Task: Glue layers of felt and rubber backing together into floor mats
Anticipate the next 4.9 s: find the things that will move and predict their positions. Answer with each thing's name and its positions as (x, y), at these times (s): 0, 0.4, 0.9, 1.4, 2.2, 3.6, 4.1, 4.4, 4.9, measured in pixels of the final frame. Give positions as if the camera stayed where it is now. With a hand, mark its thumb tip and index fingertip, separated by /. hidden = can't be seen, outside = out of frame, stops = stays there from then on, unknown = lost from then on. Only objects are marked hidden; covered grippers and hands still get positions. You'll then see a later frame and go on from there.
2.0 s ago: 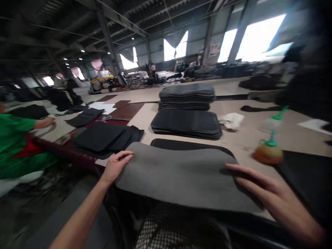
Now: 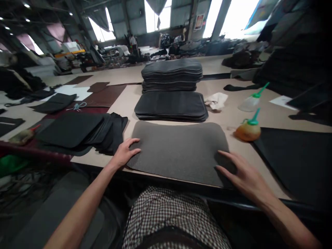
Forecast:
amber glue bottle with green nozzle: (247, 131) (247, 131) (247, 131) (247, 131) (251, 122) (146, 134) (146, 136) (144, 142) (147, 131)
left hand: (140, 149)/(140, 141) (139, 151)/(139, 143) (139, 149)/(136, 137) (162, 149)/(163, 136) (161, 149)/(163, 139) (168, 153)/(163, 138) (168, 152)/(164, 138) unknown
right hand: (218, 166)/(218, 153) (217, 167)/(216, 153) (219, 160)/(219, 148) (194, 152)/(195, 139) (248, 123)/(258, 115) (142, 138)/(144, 126) (141, 138)/(144, 128) (141, 146)/(140, 135) (143, 134)/(145, 124)

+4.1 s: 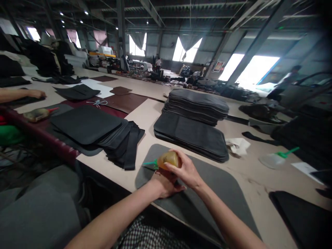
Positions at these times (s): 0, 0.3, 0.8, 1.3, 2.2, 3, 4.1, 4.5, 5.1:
amber glue bottle with green nozzle: (168, 161) (166, 168) (170, 155) (176, 148) (234, 168) (308, 217) outside (178, 197) (192, 202)
right hand: (166, 164)/(169, 152) (164, 173)/(165, 159) (166, 158)/(170, 147) (172, 149)/(178, 142) (233, 169)/(236, 162) (309, 216)/(315, 212) outside (177, 207)/(183, 188) (191, 212)/(195, 193)

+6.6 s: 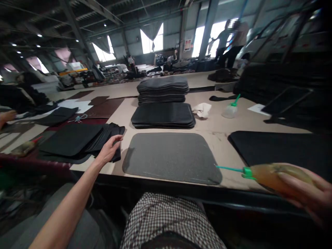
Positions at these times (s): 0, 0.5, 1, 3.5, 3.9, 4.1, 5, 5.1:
amber glue bottle with green nozzle: hidden (204, 150) (230, 136) (222, 138) stops
left hand: (121, 143)/(123, 138) (107, 148)/(107, 144) (116, 160)/(119, 155) unknown

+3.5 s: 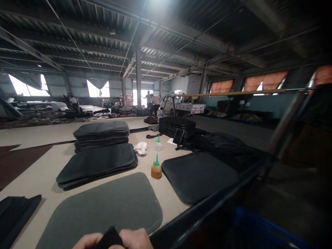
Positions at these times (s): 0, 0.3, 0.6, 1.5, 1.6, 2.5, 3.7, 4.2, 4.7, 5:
black fabric strip: hidden hidden outside outside (126, 248) (133, 206) (133, 206) (131, 206) (131, 202) (131, 202)
black fabric strip: hidden hidden hidden hidden hidden (147, 241) outside outside (167, 243) (170, 227)

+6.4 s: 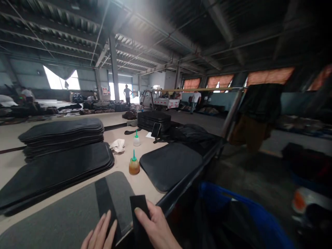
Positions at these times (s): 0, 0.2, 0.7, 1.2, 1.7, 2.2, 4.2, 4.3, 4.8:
black fabric strip: (140, 221) (121, 230) outside outside outside outside (39, 245) stops
right hand: (135, 209)/(130, 211) (119, 243)/(116, 241) unknown

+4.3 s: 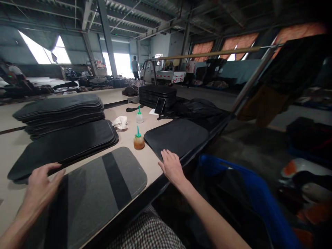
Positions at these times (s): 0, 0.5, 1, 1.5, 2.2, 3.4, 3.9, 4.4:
black rubber backing sheet: (176, 138) (178, 140) (162, 168) (154, 180) (87, 202) (79, 209) (78, 209) (96, 194)
left hand: (63, 169)/(59, 167) (137, 163)/(137, 160) (145, 168)/(143, 164) (122, 178)/(119, 172) unknown
right hand: (161, 162)/(161, 152) (171, 158)/(166, 157) (190, 146)/(190, 142) (195, 151)/(194, 153) (136, 157)/(140, 160) (132, 160)/(137, 161) (132, 161)/(137, 162) (131, 161)/(136, 163)

